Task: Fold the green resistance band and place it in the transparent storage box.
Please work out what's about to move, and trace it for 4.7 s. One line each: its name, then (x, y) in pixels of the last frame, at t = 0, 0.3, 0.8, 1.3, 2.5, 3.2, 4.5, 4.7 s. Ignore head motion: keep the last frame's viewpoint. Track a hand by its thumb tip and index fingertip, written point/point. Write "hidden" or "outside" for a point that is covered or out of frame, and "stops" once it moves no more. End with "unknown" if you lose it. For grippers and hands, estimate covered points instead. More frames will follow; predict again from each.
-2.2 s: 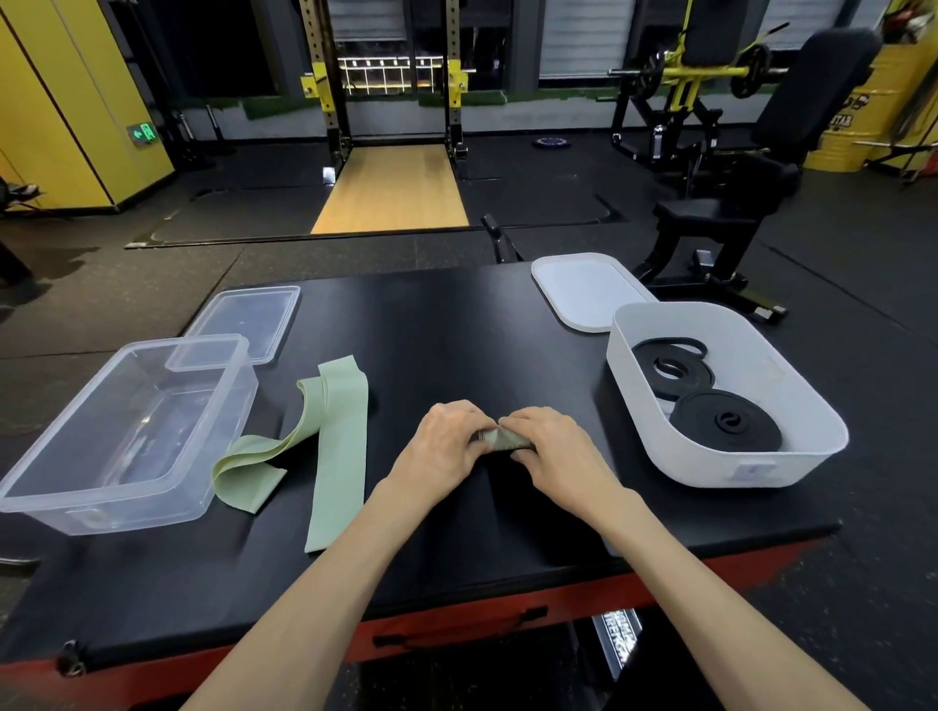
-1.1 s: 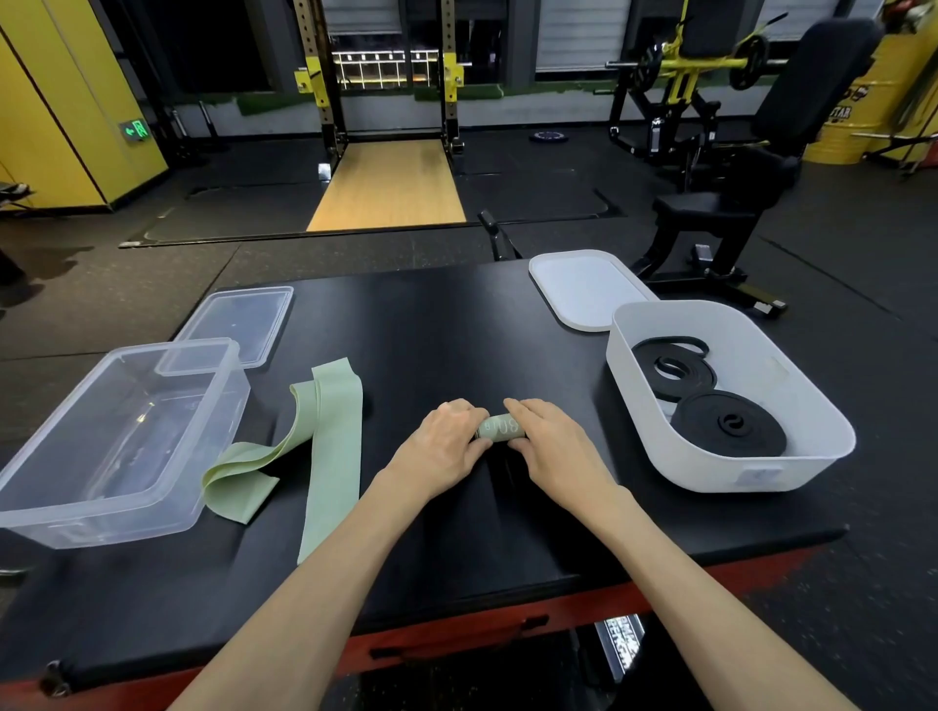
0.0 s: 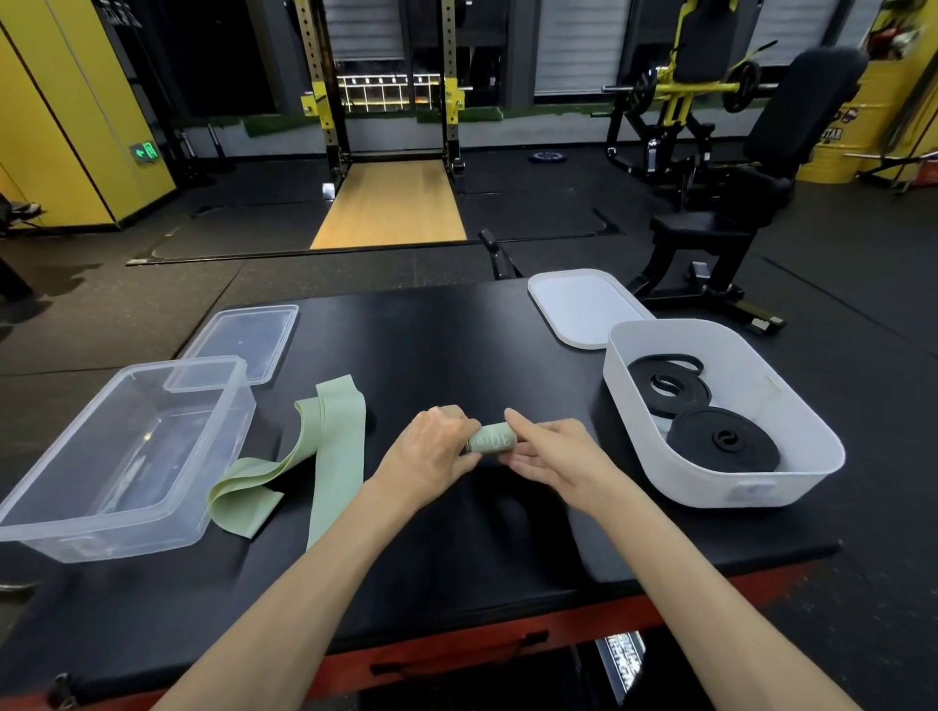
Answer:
green resistance band: (491, 438) (468, 449) (414, 459) (343, 460) hidden (179, 541) (169, 546) (169, 546)
green resistance band: (276, 466) (276, 466) (276, 466) (276, 466) (276, 466) (276, 466) (276, 466) (298, 422)
left hand: (475, 449)/(462, 446) (455, 466)/(447, 454) (423, 446)/(431, 448) (338, 456)/(345, 445) (173, 497)/(182, 498) (156, 518)/(155, 527) (313, 461)/(322, 453) (287, 449)/(287, 430)
right hand: (505, 414)/(501, 439) (480, 442)/(477, 445) (426, 443)/(417, 444) (389, 454)/(384, 457) (394, 461)/(410, 440) (402, 463)/(408, 436) (402, 465)/(404, 440) (403, 472)/(402, 445)

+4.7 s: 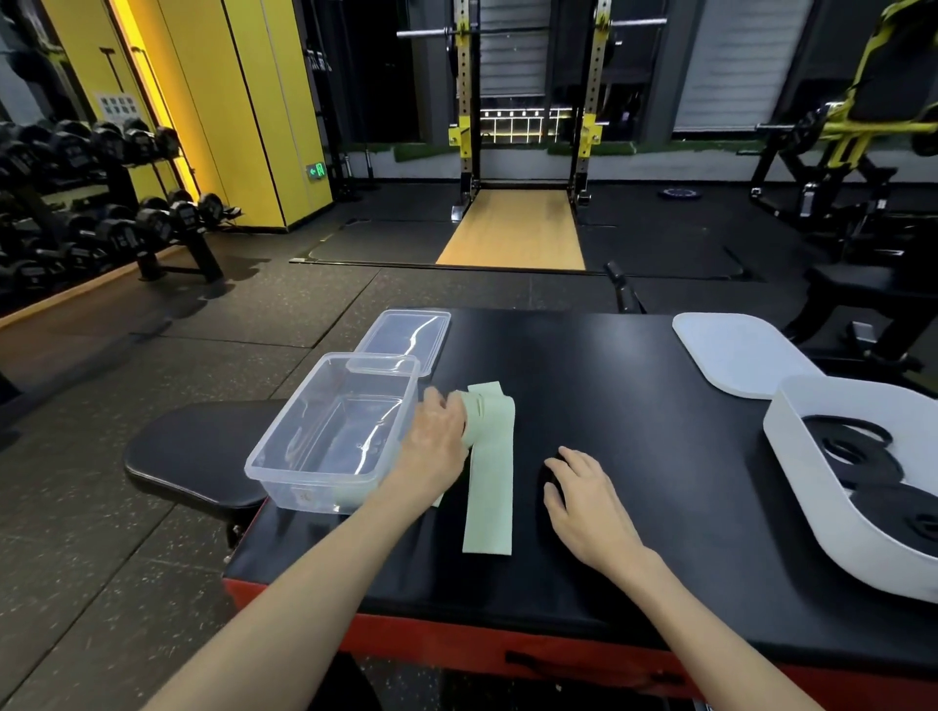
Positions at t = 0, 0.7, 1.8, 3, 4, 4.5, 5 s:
green resistance band: (467, 413) (567, 359) (649, 431) (665, 444) (675, 450) (672, 433) (691, 471)
left hand: (452, 435)/(455, 419) (545, 343)/(538, 338) (627, 433)/(634, 421) (648, 524)/(651, 517) (632, 528)/(633, 531) (632, 524)/(630, 531) (630, 538)/(631, 543)
right hand: (550, 479)/(548, 454) (599, 370)/(573, 384) (638, 350)/(633, 334) (648, 512)/(644, 506) (663, 541)/(655, 541) (663, 535)/(653, 537) (668, 549)/(655, 551)

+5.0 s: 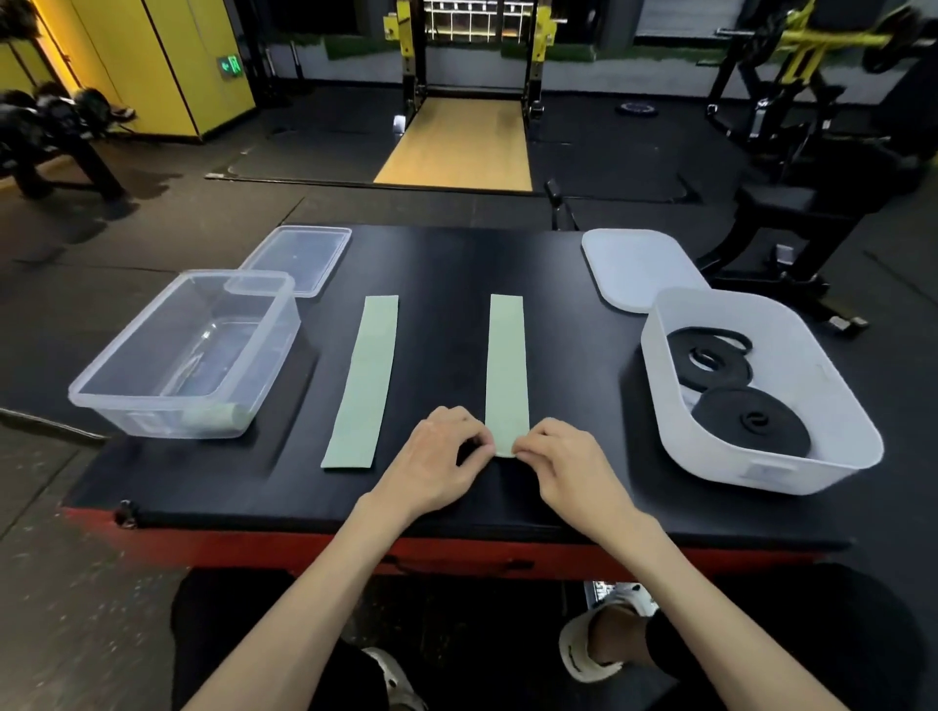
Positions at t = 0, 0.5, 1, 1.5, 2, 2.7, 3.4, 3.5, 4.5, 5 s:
right hand: (526, 454)/(514, 457) (521, 451)/(511, 451) (521, 453)/(508, 450) (521, 453)/(507, 453) (517, 457)/(508, 449) (532, 463)/(520, 461) (520, 450)/(516, 452) (521, 451)/(517, 452) (522, 451)/(507, 445) (522, 436)/(511, 439)

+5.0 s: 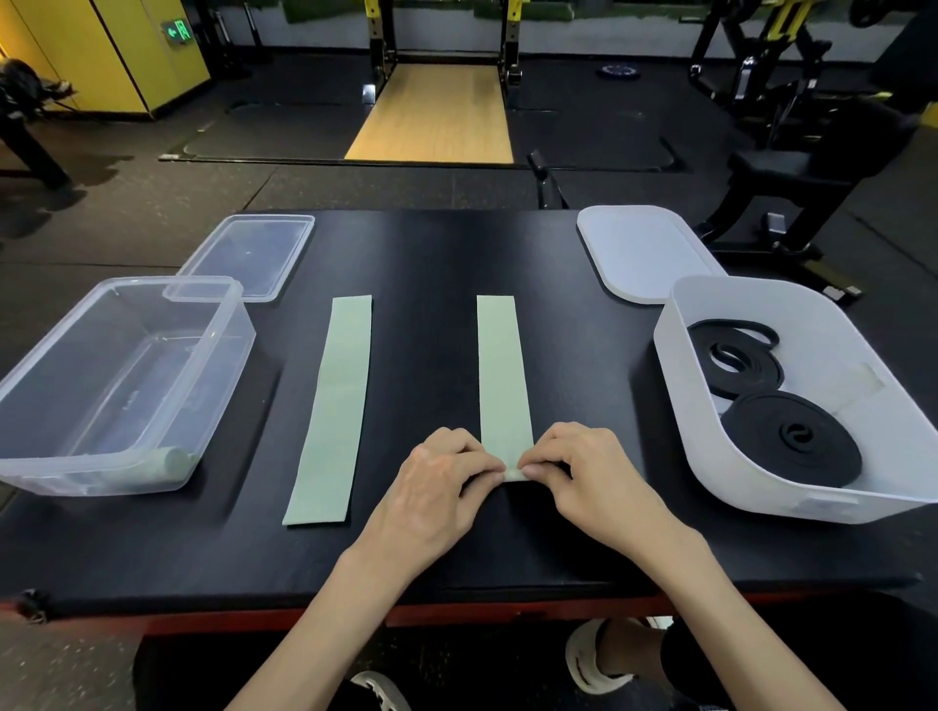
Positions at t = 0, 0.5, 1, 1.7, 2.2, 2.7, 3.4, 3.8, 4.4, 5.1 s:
green resistance band: (504, 390) (502, 389) (503, 386) (503, 383) (503, 382) (502, 379) (501, 375) stops
left hand: (502, 474)/(503, 471) (497, 458)/(501, 460) (500, 466)/(501, 462) (498, 467)/(500, 452) (501, 448)/(504, 444) (501, 447)/(503, 440) (502, 441)/(498, 430) (500, 432)/(497, 430) (496, 436)/(499, 423) (495, 428)/(498, 409)
right hand: (525, 464)/(513, 470) (515, 473)/(510, 466) (515, 460)/(506, 459) (516, 462)/(505, 451) (521, 461)/(509, 451) (510, 440)/(501, 440) (508, 433)/(501, 430) (516, 432)/(503, 425) (520, 427)/(506, 419) (522, 422)/(508, 408)

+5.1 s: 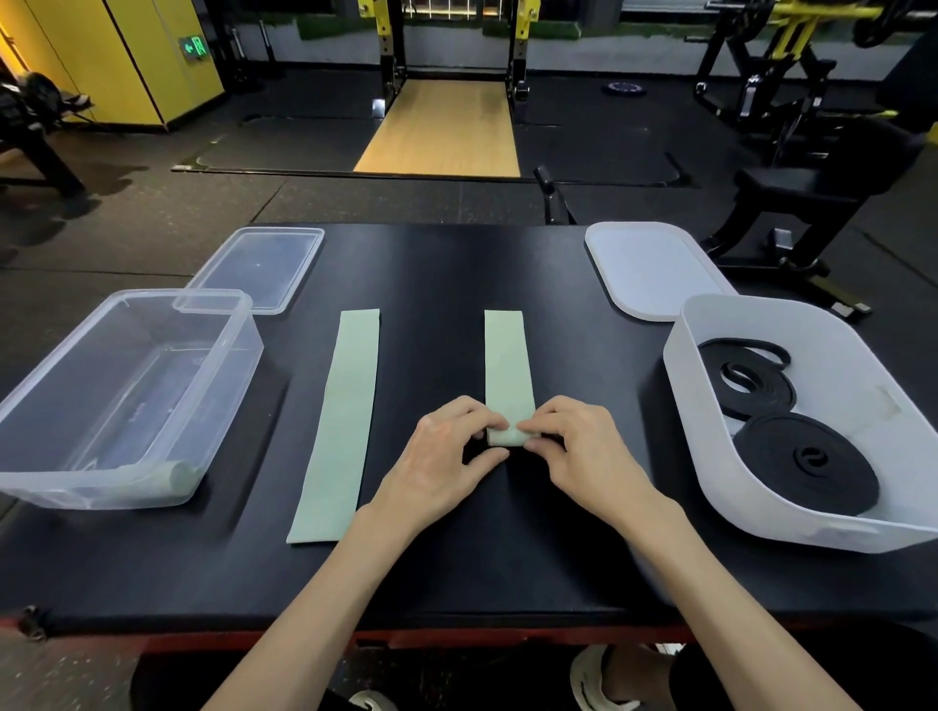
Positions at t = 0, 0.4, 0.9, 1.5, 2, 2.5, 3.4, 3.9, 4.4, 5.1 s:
green resistance band: (509, 386) (508, 384) (507, 382) (507, 377) (512, 385) (517, 430) (517, 422) (517, 417) stops
left hand: (503, 445)/(506, 427) (500, 436)/(504, 423) (501, 425)/(503, 423) (505, 423)/(500, 408) (496, 434)/(500, 424) (513, 491)/(512, 476) (517, 474)/(515, 462) (515, 471)/(512, 450) (510, 461)/(511, 442) (510, 454)/(510, 442)
right hand: (530, 440)/(516, 425) (524, 446)/(514, 420) (528, 429)/(511, 416) (529, 426)/(515, 412) (535, 437)/(518, 426) (548, 500)/(534, 484) (529, 478)/(516, 462) (534, 473)/(518, 456) (533, 472)/(523, 444) (535, 458)/(520, 440)

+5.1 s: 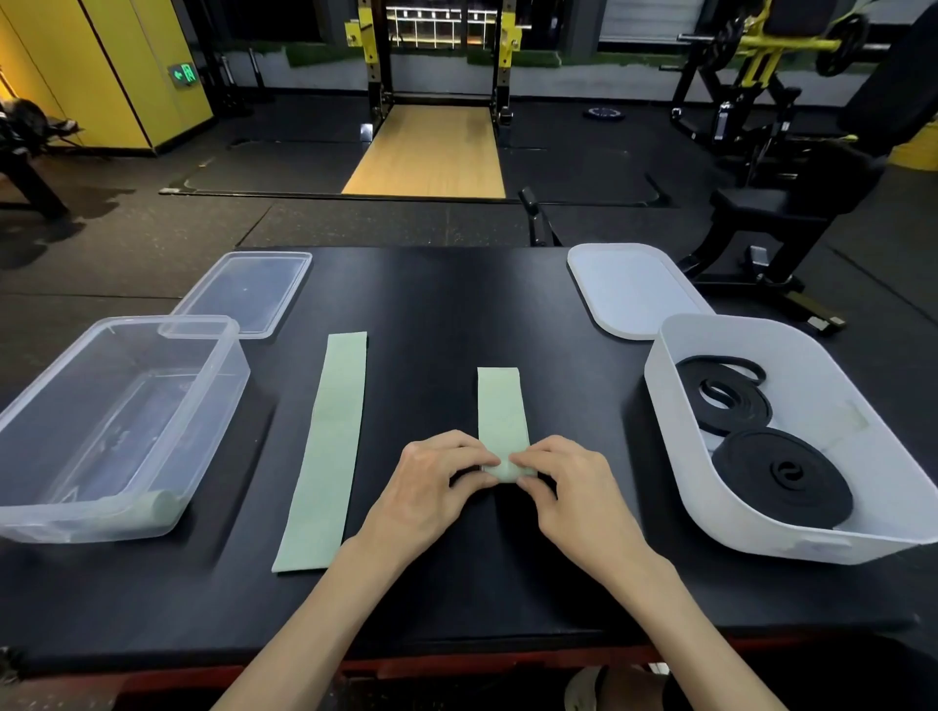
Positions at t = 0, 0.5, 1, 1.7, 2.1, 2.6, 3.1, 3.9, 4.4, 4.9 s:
green resistance band: (503, 432) (502, 428) (502, 426) (501, 421) (500, 420) (502, 429) (503, 465) (503, 462) (503, 456) (501, 452)
left hand: (497, 474)/(497, 462) (499, 472)/(498, 451) (496, 459)/(497, 447) (490, 455)/(495, 438) (493, 464)/(494, 432) (490, 465)/(495, 444) (497, 506)/(502, 487) (502, 504)/(501, 473) (498, 479)/(500, 465) (498, 495)/(500, 476)
right hand: (521, 477)/(507, 460) (522, 470)/(505, 449) (519, 476)/(508, 451) (520, 460)/(509, 437) (523, 461)/(509, 445) (532, 469)/(510, 451) (536, 517)/(512, 493) (525, 505)/(509, 484) (522, 498)/(512, 472) (522, 485)/(506, 471)

